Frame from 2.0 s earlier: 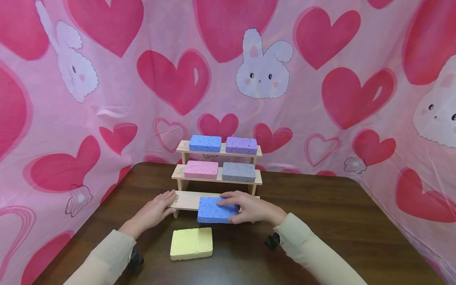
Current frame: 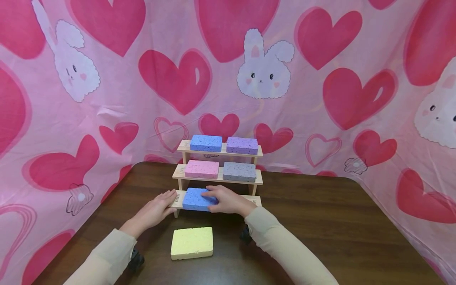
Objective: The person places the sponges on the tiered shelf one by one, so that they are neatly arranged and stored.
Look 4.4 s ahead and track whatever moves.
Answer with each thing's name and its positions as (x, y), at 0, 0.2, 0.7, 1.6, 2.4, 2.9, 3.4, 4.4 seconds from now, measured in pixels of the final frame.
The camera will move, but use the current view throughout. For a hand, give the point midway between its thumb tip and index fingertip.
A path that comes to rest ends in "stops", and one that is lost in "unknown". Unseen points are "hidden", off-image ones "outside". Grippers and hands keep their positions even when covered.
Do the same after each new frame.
right hand: (203, 203) (202, 203) (200, 202) (199, 202) (201, 211) (200, 224) (198, 239) (197, 251)

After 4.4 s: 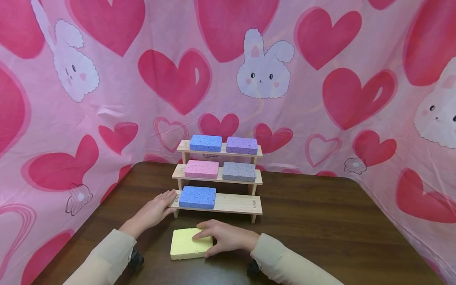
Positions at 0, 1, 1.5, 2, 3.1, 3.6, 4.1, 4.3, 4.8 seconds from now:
yellow sponge: (192, 243) (195, 242) (202, 240) (209, 236) (228, 214) (234, 206) (239, 203) stops
right hand: (197, 251) (201, 248) (208, 244) (217, 240) (234, 220) (241, 212) (244, 209) stops

